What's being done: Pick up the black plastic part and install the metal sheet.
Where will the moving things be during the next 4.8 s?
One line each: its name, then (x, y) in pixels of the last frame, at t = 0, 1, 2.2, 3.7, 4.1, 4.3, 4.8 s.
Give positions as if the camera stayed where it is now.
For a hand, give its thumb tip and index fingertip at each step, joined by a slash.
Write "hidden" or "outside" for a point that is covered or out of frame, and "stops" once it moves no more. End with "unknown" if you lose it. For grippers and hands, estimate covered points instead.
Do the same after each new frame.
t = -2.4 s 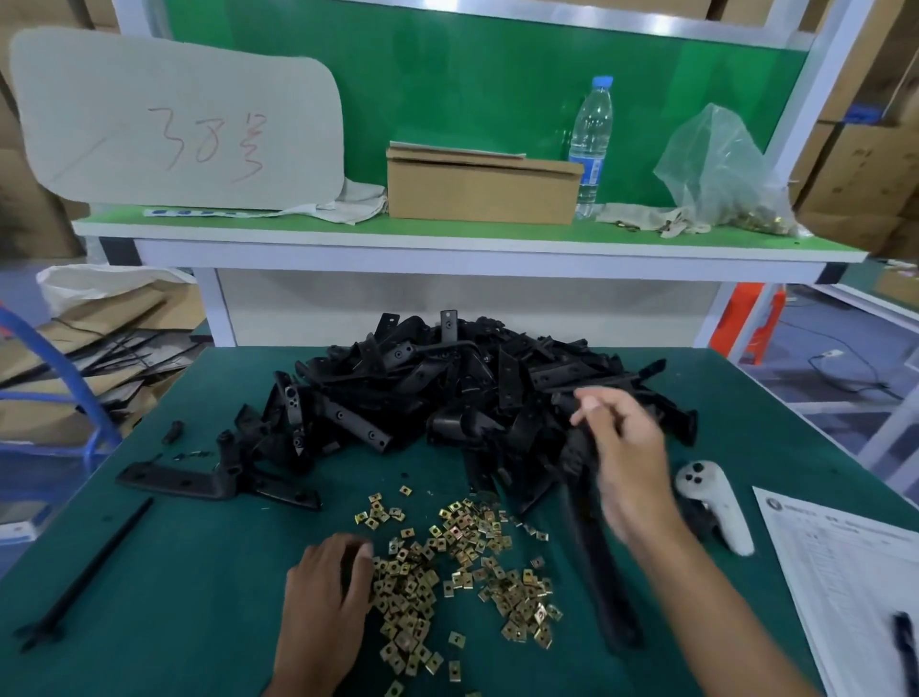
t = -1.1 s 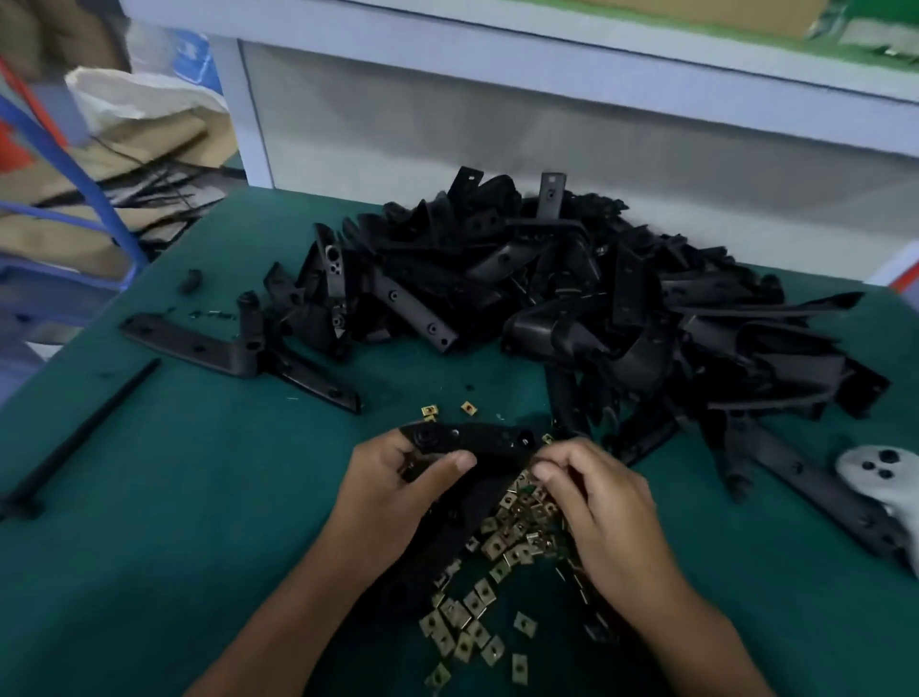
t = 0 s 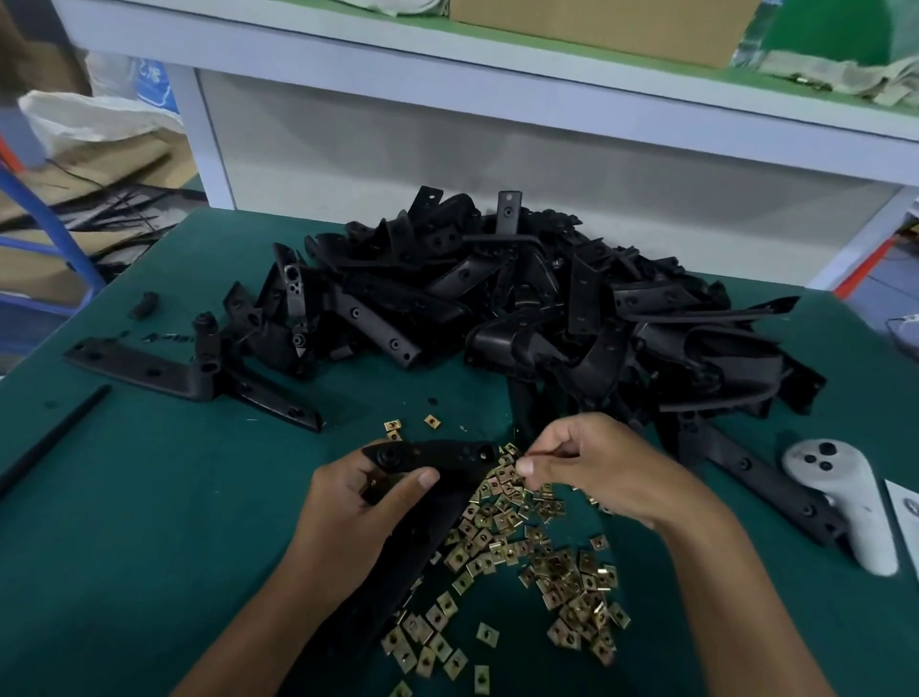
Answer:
black plastic angled bracket: (424, 517) (429, 523) (392, 538) (409, 547) (407, 548) (406, 550) (398, 543)
small brass metal clip: hidden (529, 458) (468, 456) (451, 469) (446, 472) (445, 474) (432, 465)
small brass metal clip: hidden hidden hidden (412, 445) (404, 437) (402, 437) (387, 426)
left hand: (433, 466)/(432, 458) (431, 477)/(441, 464) (392, 460)/(427, 430) (408, 453)/(413, 454) (408, 440)/(409, 450) (401, 442)/(408, 450) (386, 430)/(393, 441)
right hand: (512, 468)/(523, 481) (523, 460)/(513, 459) (473, 450)/(464, 446) (448, 459)/(450, 462) (444, 463)/(447, 467) (444, 464)/(444, 469) (420, 516)/(430, 460)

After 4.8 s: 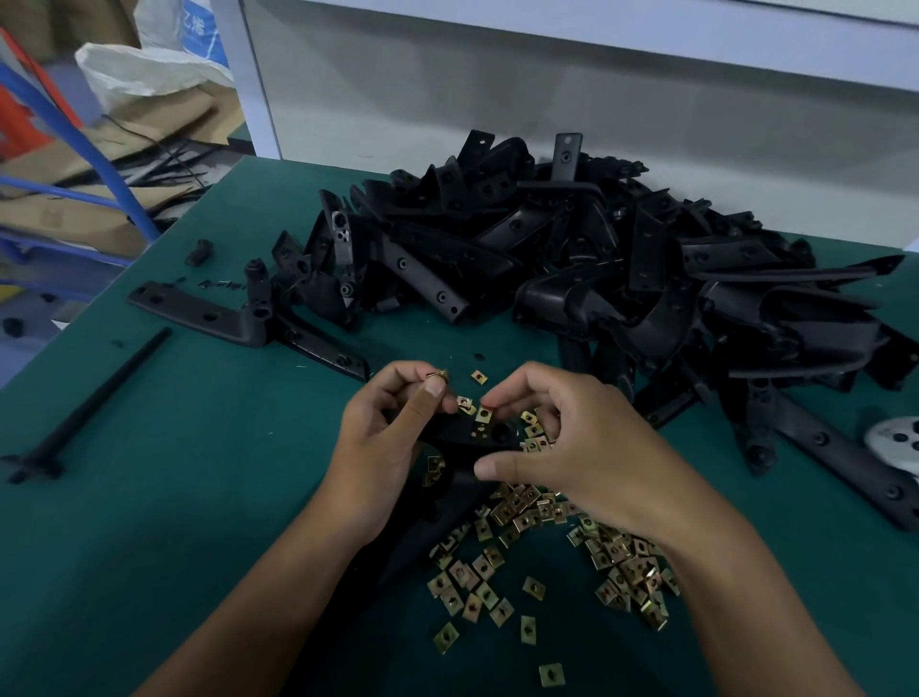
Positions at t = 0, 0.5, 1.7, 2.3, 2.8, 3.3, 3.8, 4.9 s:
black plastic angled bracket: (448, 492) (450, 484) (482, 498) (493, 492) (493, 495) (492, 495) (493, 498) (496, 509)
small brass metal clip: (484, 417) (478, 426) (521, 458) (537, 447) (538, 450) (538, 450) (541, 454) (541, 468)
small brass metal clip: (438, 375) (436, 373) (500, 407) (491, 407) (495, 409) (494, 411) (494, 417) (497, 433)
left hand: (437, 380)/(444, 391) (435, 380)/(442, 388) (481, 474)/(487, 419) (500, 457)/(475, 413) (491, 454)/(476, 414) (489, 457)/(472, 421) (491, 459)/(478, 417) (501, 465)/(500, 420)
right hand: (471, 466)/(482, 412) (470, 447)/(481, 421) (500, 392)/(498, 386) (493, 391)/(487, 396) (496, 399)/(493, 400) (494, 401)/(490, 404) (494, 402)/(495, 411) (504, 423)/(499, 431)

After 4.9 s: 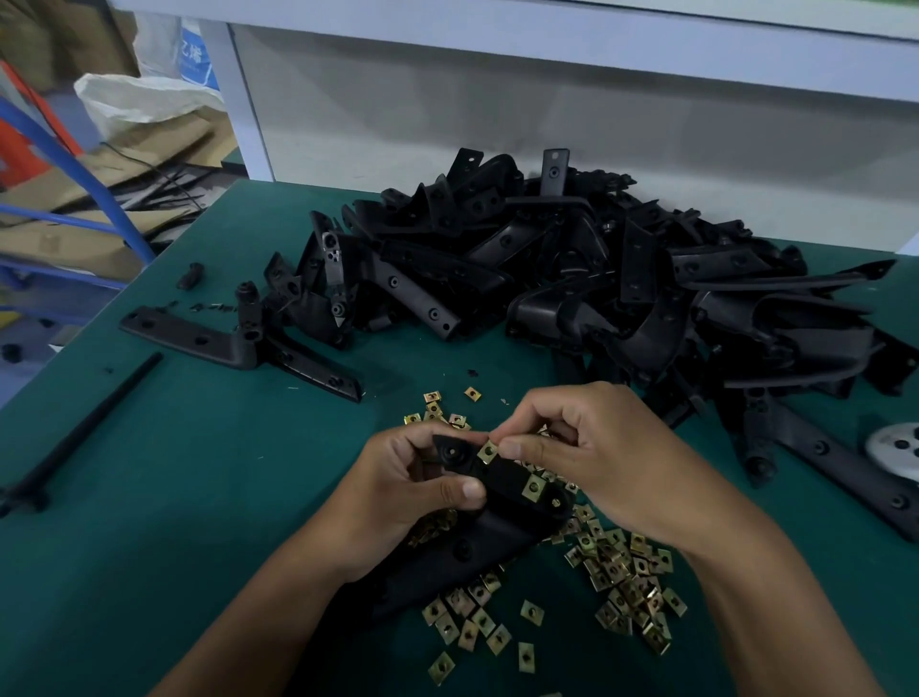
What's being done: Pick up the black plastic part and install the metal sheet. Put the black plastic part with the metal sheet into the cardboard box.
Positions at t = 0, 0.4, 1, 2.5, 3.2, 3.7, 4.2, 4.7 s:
black plastic angled bracket: (488, 533) (488, 537) (489, 552) (551, 562) hidden hidden hidden hidden
small brass metal clip: (534, 489) (538, 485) (538, 496) (603, 486) hidden hidden hidden hidden
small brass metal clip: (488, 453) (489, 452) (486, 465) (523, 479) hidden hidden hidden hidden
left hand: (492, 487)/(491, 440) (486, 488)/(490, 451) (492, 500)/(477, 451) (537, 513)/(520, 458) unknown
right hand: (495, 442)/(491, 451) (488, 436)/(493, 448) (486, 449)/(487, 460) (605, 532)/(609, 455) unknown

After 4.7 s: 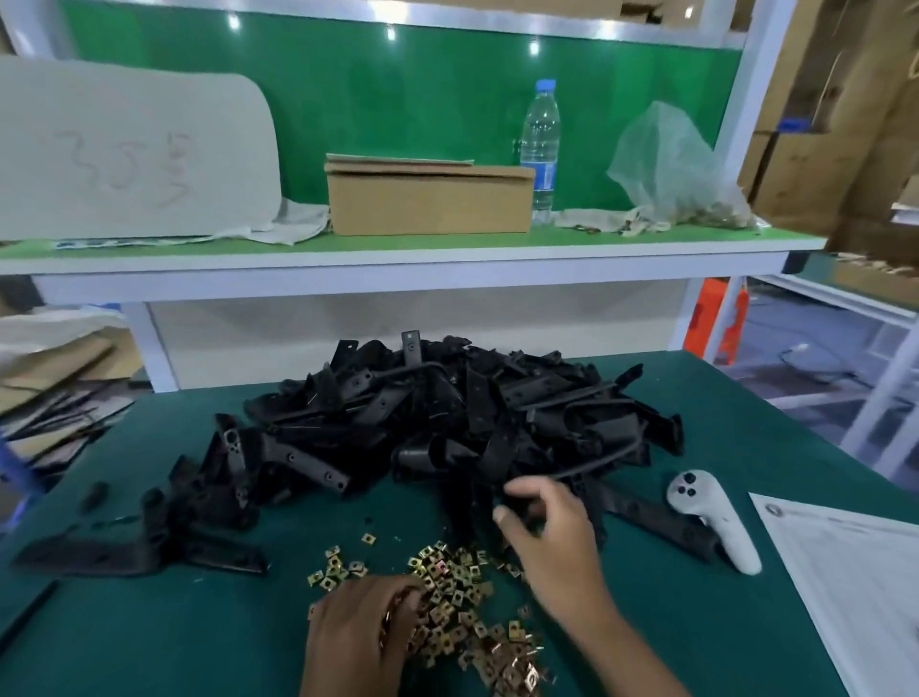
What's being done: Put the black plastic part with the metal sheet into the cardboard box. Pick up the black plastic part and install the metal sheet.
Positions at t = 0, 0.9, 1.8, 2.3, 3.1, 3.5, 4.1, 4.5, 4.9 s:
black plastic angled bracket: hidden (371, 615) (386, 653) (380, 642) (407, 687) (405, 689) (398, 676) (399, 674) (372, 646)
small brass metal clip: hidden hidden (452, 579) (454, 583) (442, 589) (439, 593) (427, 585) (429, 600) (380, 564)
left hand: (419, 594)/(426, 592) (385, 611)/(382, 598) (396, 615)/(379, 590) (369, 602)/(354, 577) (424, 639)/(405, 597) (425, 641)/(407, 602) (415, 620)/(391, 593) (417, 624)/(390, 595) (365, 599)/(346, 572)
right hand: (496, 506)/(503, 490) (455, 544)/(427, 539) (461, 570)/(449, 583) (458, 576)/(450, 578) (447, 586)/(436, 582) (446, 591)/(436, 590) (434, 612)/(430, 552) (431, 628)/(431, 584) (442, 642)/(442, 615)

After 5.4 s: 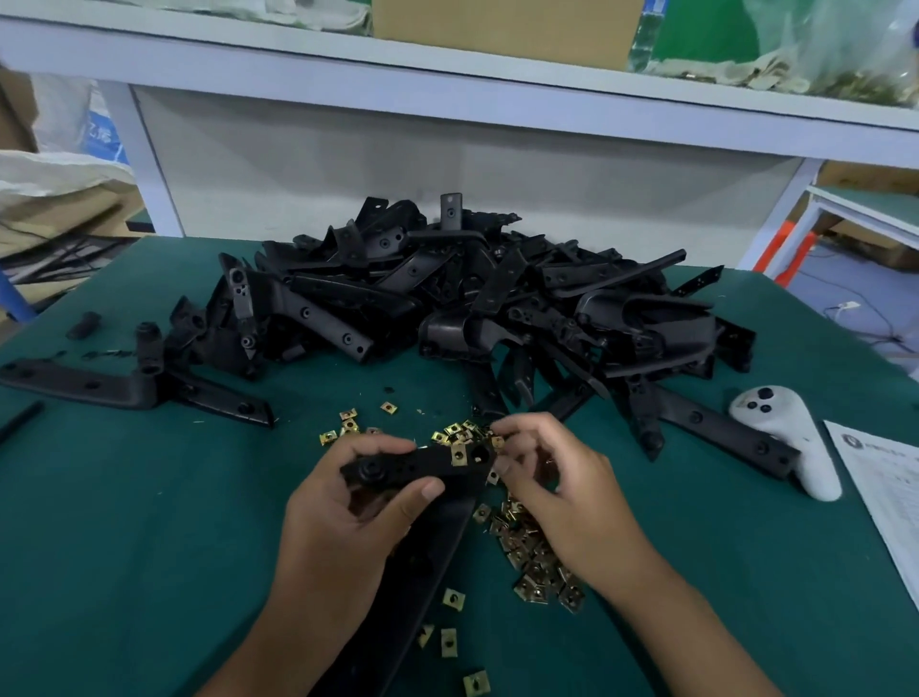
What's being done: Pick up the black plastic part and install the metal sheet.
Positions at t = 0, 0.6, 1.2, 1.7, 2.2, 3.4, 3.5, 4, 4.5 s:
black plastic angled bracket: (431, 529) (468, 568) (485, 573) (492, 600) (492, 595) (494, 595) (491, 590) (493, 598) (489, 578)
small brass metal clip: (459, 454) (512, 505) (532, 518) (548, 554) (548, 538) (543, 532) (539, 525) (540, 531) (528, 501)
small brass metal clip: (497, 446) (519, 429) (517, 430) (493, 479) (485, 488) (487, 487) (488, 484) (483, 495) (467, 489)
left hand: (432, 496)/(413, 454) (484, 534)/(458, 465) (481, 535)/(459, 475) (497, 565)/(475, 500) (483, 533)/(467, 472) (474, 528)/(474, 474) (474, 522)/(470, 469) (467, 526)/(470, 471) (456, 509)/(454, 468)
right hand: (496, 460)/(489, 443) (520, 427)/(511, 408) (518, 444)/(498, 421) (492, 477)/(491, 468) (491, 486)/(489, 485) (492, 470)/(497, 479) (504, 468)/(499, 476) (479, 477)/(482, 483) (571, 422)/(465, 469)

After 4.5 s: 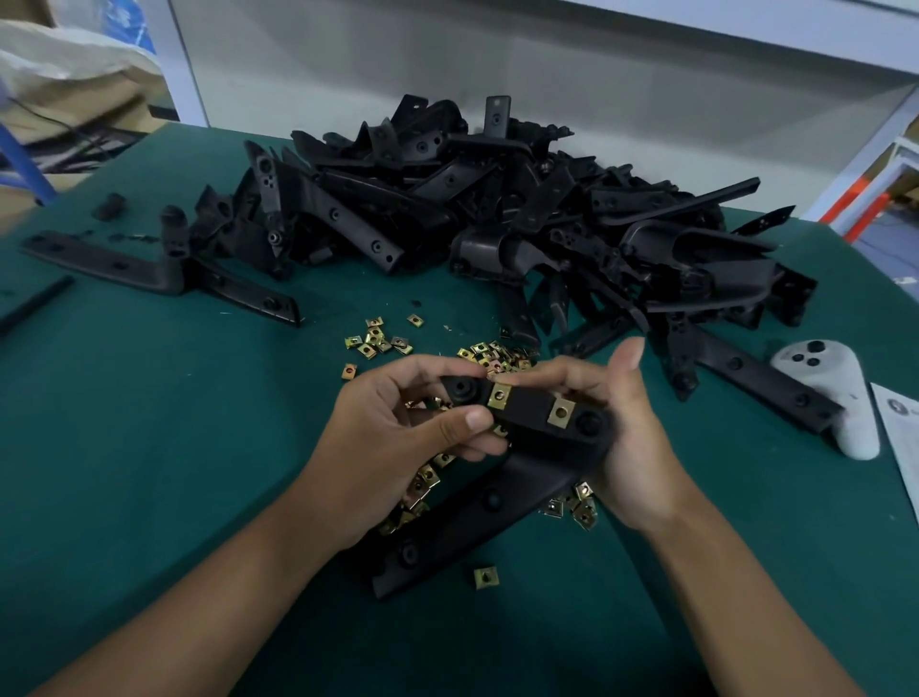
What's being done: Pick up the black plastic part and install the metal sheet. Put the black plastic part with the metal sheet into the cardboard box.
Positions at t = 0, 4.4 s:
left hand: (485, 414)/(487, 373) (399, 354)/(384, 324)
right hand: (622, 333)/(496, 378) (645, 315)/(623, 302)

